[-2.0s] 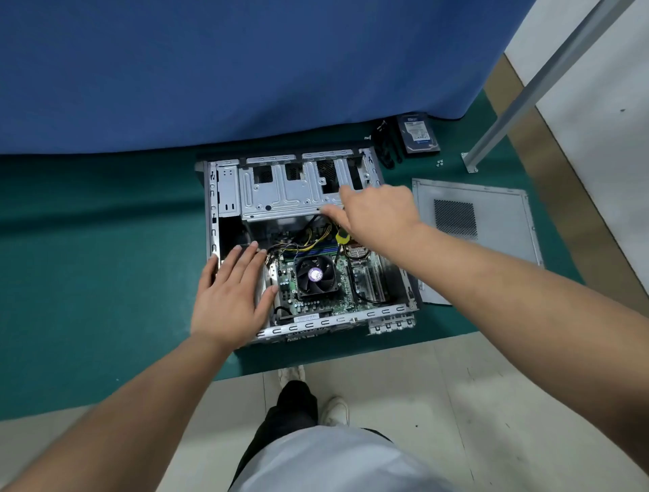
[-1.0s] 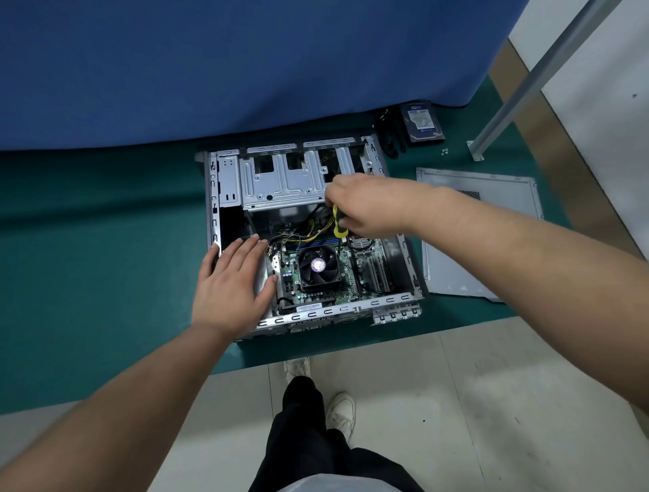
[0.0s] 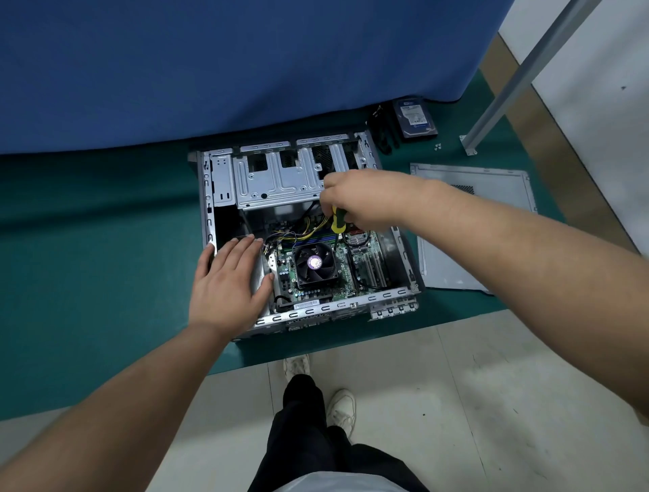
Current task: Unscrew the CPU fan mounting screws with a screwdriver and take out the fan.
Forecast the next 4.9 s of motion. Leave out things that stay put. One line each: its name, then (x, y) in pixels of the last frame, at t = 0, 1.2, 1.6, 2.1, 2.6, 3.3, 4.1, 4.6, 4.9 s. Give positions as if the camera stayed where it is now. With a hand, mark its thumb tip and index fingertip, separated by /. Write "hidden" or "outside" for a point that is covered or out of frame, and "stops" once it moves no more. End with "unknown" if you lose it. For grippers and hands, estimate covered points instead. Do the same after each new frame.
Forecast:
yellow and green screwdriver: (338, 227) (340, 228) (364, 222) (375, 240) (375, 242) (347, 250) (339, 257) (344, 254) (348, 253)
right hand: (349, 216)/(334, 215) (337, 217)/(328, 198) (368, 204)/(380, 178) (387, 220)/(402, 194) (388, 221)/(404, 196) (344, 241)/(334, 230) (324, 233)/(341, 216) (326, 224)/(347, 213) (330, 239)/(348, 226)

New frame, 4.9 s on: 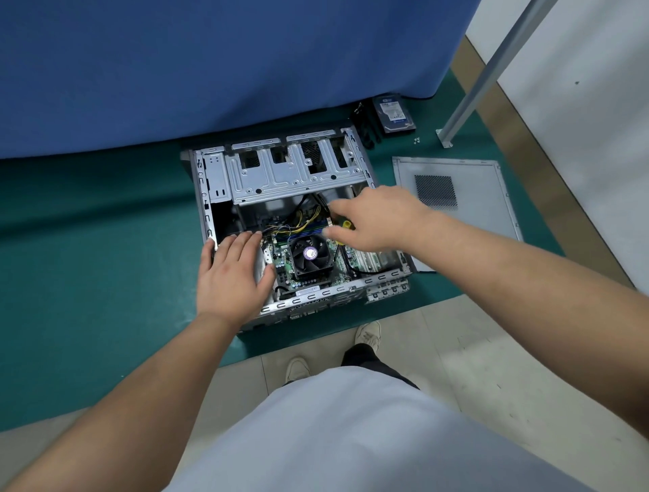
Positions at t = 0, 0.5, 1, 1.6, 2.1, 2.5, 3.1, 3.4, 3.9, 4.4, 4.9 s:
right hand: (327, 226)/(342, 214) (324, 220)/(341, 215) (331, 216)/(356, 214) (324, 210)/(346, 197) (331, 213)/(354, 198) (332, 221)/(341, 204) (334, 205)/(351, 203) (329, 214)/(359, 203) (331, 207)/(354, 196) (327, 211)/(348, 204) (337, 225)/(343, 215)

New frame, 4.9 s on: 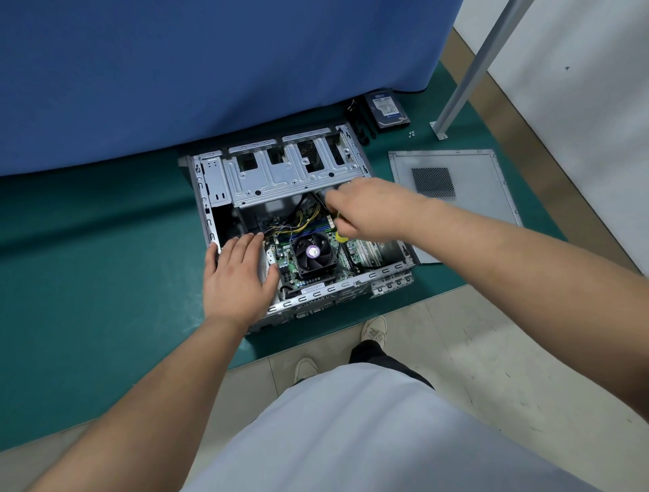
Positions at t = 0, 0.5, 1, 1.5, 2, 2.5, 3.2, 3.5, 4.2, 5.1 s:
yellow and green screwdriver: (342, 237) (341, 240) (342, 227) (300, 216) (298, 216) (293, 217) (278, 229) (281, 225) (275, 230) (275, 230)
right hand: (337, 221)/(343, 211) (338, 239)/(331, 226) (341, 215)/(344, 194) (301, 204)/(305, 185) (300, 204)/(303, 188) (294, 208)/(298, 190) (277, 217)/(275, 215) (254, 202)/(277, 184) (269, 216)/(272, 205) (265, 219)/(265, 205)

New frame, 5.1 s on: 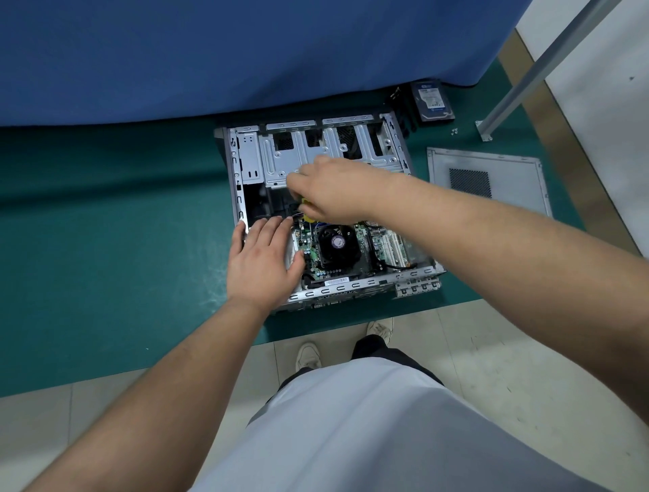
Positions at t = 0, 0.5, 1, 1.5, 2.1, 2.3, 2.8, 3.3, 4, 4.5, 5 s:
yellow and green screwdriver: (309, 217) (312, 215) (312, 217) (314, 213) (314, 216) (319, 214) (315, 215) (314, 216) (319, 213) (321, 212) (313, 212)
right hand: (301, 204)/(302, 189) (306, 196)/(315, 182) (298, 208)/(302, 186) (303, 191)/(316, 179) (301, 207)/(312, 193) (294, 185)/(318, 174) (304, 200)/(311, 177) (305, 204)/(310, 186) (293, 189)/(328, 183) (298, 190)/(326, 177) (315, 206)/(296, 183)

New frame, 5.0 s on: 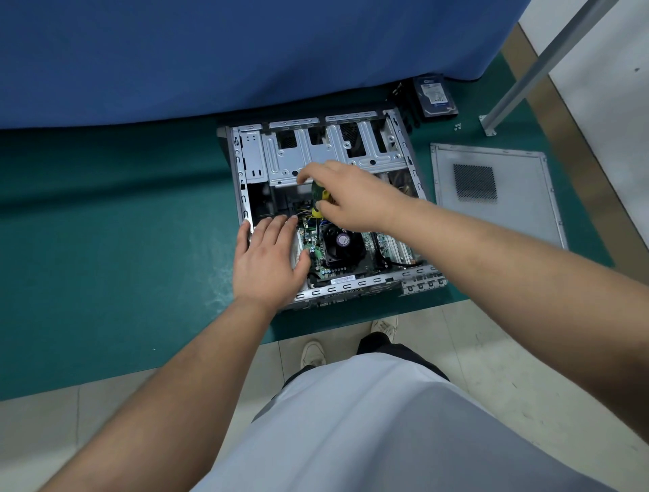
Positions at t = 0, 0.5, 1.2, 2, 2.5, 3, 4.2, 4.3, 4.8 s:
yellow and green screwdriver: (319, 210) (337, 205) (340, 218) (327, 234) (330, 238) stops
left hand: (303, 246)/(288, 219) (303, 247)/(288, 218) (302, 246)/(288, 218) (303, 247)/(289, 218) (303, 260)/(296, 229) (293, 271)/(287, 239) stops
right hand: (321, 205)/(302, 182) (347, 187)/(352, 149) (349, 199)/(353, 166) (310, 200)/(332, 188) (310, 214)/(328, 190) (295, 206)/(327, 195) (327, 227)/(326, 211) (323, 219)/(328, 200) (325, 237)/(316, 214)

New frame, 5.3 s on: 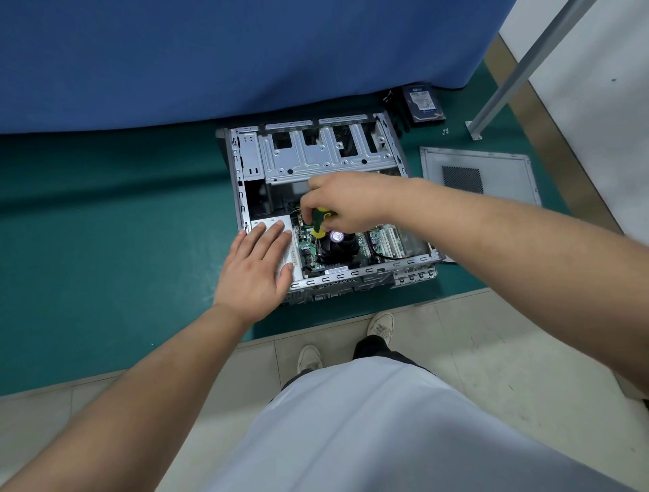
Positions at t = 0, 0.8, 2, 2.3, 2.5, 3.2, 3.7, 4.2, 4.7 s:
yellow and green screwdriver: (318, 232) (320, 231) (319, 231) (318, 231) (320, 229) (321, 232) (353, 200) (400, 189) (422, 190)
left hand: (287, 263)/(282, 233) (287, 263)/(283, 234) (287, 263)/(283, 233) (286, 263)/(283, 234) (287, 263)/(284, 234) (287, 263)/(283, 233) (306, 237)/(308, 229) (400, 167)/(405, 165) (334, 163)/(330, 147)
right hand: (317, 225)/(307, 212) (306, 216)/(310, 199) (298, 212)/(311, 186) (324, 222)/(311, 222) (301, 209)/(322, 187) (334, 219)/(325, 225) (371, 192)/(369, 190) (392, 196)/(397, 201) (417, 199)/(429, 203)

